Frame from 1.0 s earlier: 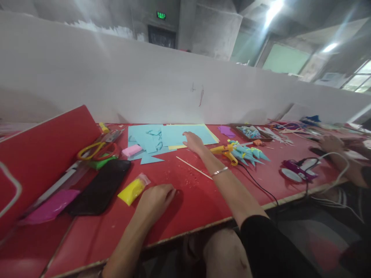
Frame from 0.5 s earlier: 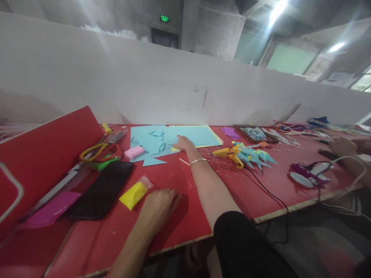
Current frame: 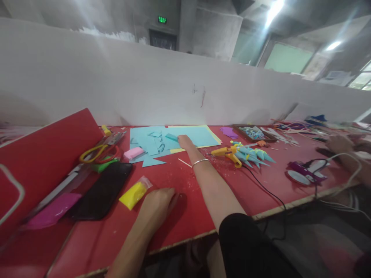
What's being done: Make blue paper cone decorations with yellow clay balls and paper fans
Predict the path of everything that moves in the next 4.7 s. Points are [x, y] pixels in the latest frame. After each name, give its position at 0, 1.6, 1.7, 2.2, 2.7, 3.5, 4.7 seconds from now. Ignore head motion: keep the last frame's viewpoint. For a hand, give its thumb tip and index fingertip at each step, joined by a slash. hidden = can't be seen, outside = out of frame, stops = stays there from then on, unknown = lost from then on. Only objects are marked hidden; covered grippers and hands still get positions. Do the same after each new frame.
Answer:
light blue paper sheet: [172, 140] [195, 199] [191, 195] [181, 172] [181, 169] [181, 183] [177, 184]
left hand: [176, 194]/[171, 204] [176, 211]/[177, 218] [176, 207]/[177, 212] [188, 182]/[187, 188] [170, 169]/[167, 169] [171, 182]/[169, 190] [177, 201]/[168, 213]
right hand: [174, 143]/[176, 139] [211, 204]/[205, 195] [211, 198]/[211, 185] [192, 166]/[186, 163] [182, 171]/[184, 157] [185, 174]/[183, 171] [180, 180]/[179, 176]

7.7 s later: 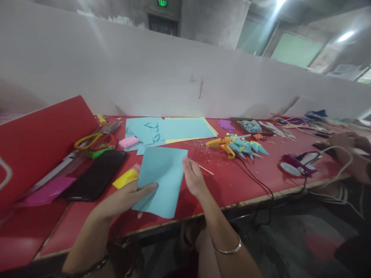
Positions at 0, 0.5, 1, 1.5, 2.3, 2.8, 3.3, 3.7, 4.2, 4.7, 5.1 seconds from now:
light blue paper sheet: [161, 181] [159, 178] [153, 175] [150, 172] [140, 162] [132, 156] [155, 186] [161, 190] [169, 202] [168, 192] [168, 187]
left hand: [159, 185]/[147, 204] [160, 183]/[147, 200] [156, 179]/[145, 196] [152, 180]/[142, 197] [146, 173]/[138, 188] [141, 169]/[136, 185] [88, 179]/[138, 175] [149, 175]/[149, 176] [159, 177]/[156, 185] [153, 177]/[150, 185] [150, 174]/[149, 180]
right hand: [184, 158]/[184, 171] [178, 160]/[184, 177] [171, 164]/[181, 179] [167, 168]/[177, 182] [159, 174]/[171, 189] [163, 172]/[169, 187] [186, 162]/[183, 167] [181, 166]/[177, 170] [166, 174]/[164, 178] [192, 159]/[189, 163] [184, 159]/[189, 169]

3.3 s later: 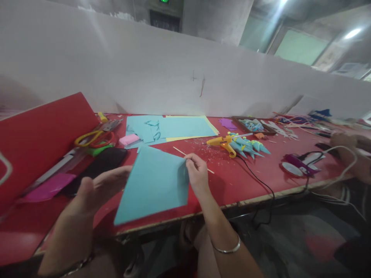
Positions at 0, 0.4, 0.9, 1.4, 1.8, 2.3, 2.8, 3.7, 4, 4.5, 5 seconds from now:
light blue paper sheet: [155, 184] [161, 188] [168, 200] [168, 190] [168, 185] [159, 206] [174, 180] [166, 195] [162, 185] [160, 191] [169, 181]
left hand: [87, 176]/[138, 173] [149, 173]/[149, 174] [159, 175]/[156, 183] [153, 175]/[150, 182] [150, 172]/[149, 177] [161, 169]/[163, 171] [142, 166]/[145, 170] [160, 173]/[159, 181] [149, 171]/[151, 172] [154, 170]/[156, 170] [141, 166]/[143, 171]
right hand: [186, 160]/[183, 165] [181, 164]/[177, 168] [166, 172]/[164, 176] [193, 157]/[190, 161] [185, 158]/[189, 167] [165, 168]/[168, 179] [194, 151]/[202, 164] [166, 171]/[163, 175] [190, 160]/[188, 167] [168, 168]/[167, 173] [180, 160]/[180, 167]

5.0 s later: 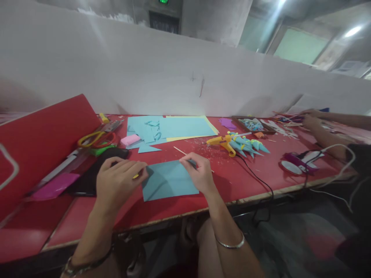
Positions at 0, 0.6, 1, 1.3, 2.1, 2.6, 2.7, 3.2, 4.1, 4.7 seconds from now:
light blue paper sheet: [169, 180] [167, 180] [164, 191] [166, 184] [166, 180] [170, 158] [168, 157] [158, 158] [162, 177] [164, 173]
left hand: [143, 165]/[144, 170] [147, 166]/[149, 168] [160, 172]/[159, 178] [157, 171]/[157, 173] [148, 171]/[151, 173] [134, 162]/[137, 167] [140, 161]/[142, 160] [151, 160]/[149, 157] [164, 180]/[161, 166] [160, 172]/[158, 169]
right hand: [180, 159]/[180, 166] [180, 160]/[178, 165] [168, 169]/[164, 170] [181, 162]/[179, 165] [189, 157]/[186, 152] [191, 154]/[191, 160] [190, 153]/[191, 159] [182, 157]/[184, 152] [151, 200]/[163, 173] [172, 165]/[169, 165]

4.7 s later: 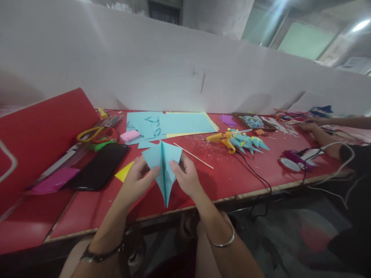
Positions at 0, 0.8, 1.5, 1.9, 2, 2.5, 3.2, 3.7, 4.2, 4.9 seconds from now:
light blue paper sheet: [163, 168] [158, 181] [154, 184] [155, 184] [154, 184] [181, 160] [187, 159] [198, 153] [195, 143] [176, 180]
light blue paper half-sheet: hidden hidden hidden hidden hidden [141, 163] [134, 162] [116, 156] [130, 153] [146, 149]
left hand: [160, 168]/[158, 165] [141, 154]/[143, 147] [140, 152]/[128, 170] [140, 152]/[130, 170] [138, 152]/[130, 168] [130, 158]/[128, 157] [111, 152]/[103, 169] [87, 152]/[83, 170] unknown
right hand: [171, 161]/[169, 161] [176, 160]/[169, 162] [180, 155]/[189, 169] [179, 156]/[189, 171] [180, 156]/[189, 170] [195, 148]/[199, 162] [205, 144]/[199, 150] [218, 142]/[211, 143] [214, 143]/[204, 149] [202, 191]/[185, 185]

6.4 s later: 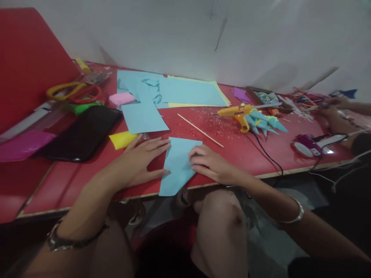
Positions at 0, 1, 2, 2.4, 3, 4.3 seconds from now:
light blue paper sheet: [179, 164] [176, 162] [177, 161] [179, 158] stops
left hand: [169, 172]/[171, 145] [176, 175]/[172, 143] [171, 182]/[171, 155] [173, 179]/[172, 155] stops
right hand: [191, 168]/[190, 172] [176, 152]/[183, 157] [176, 151]/[186, 155] [177, 148]/[187, 151] [177, 147]/[188, 150] [177, 145]/[186, 150]

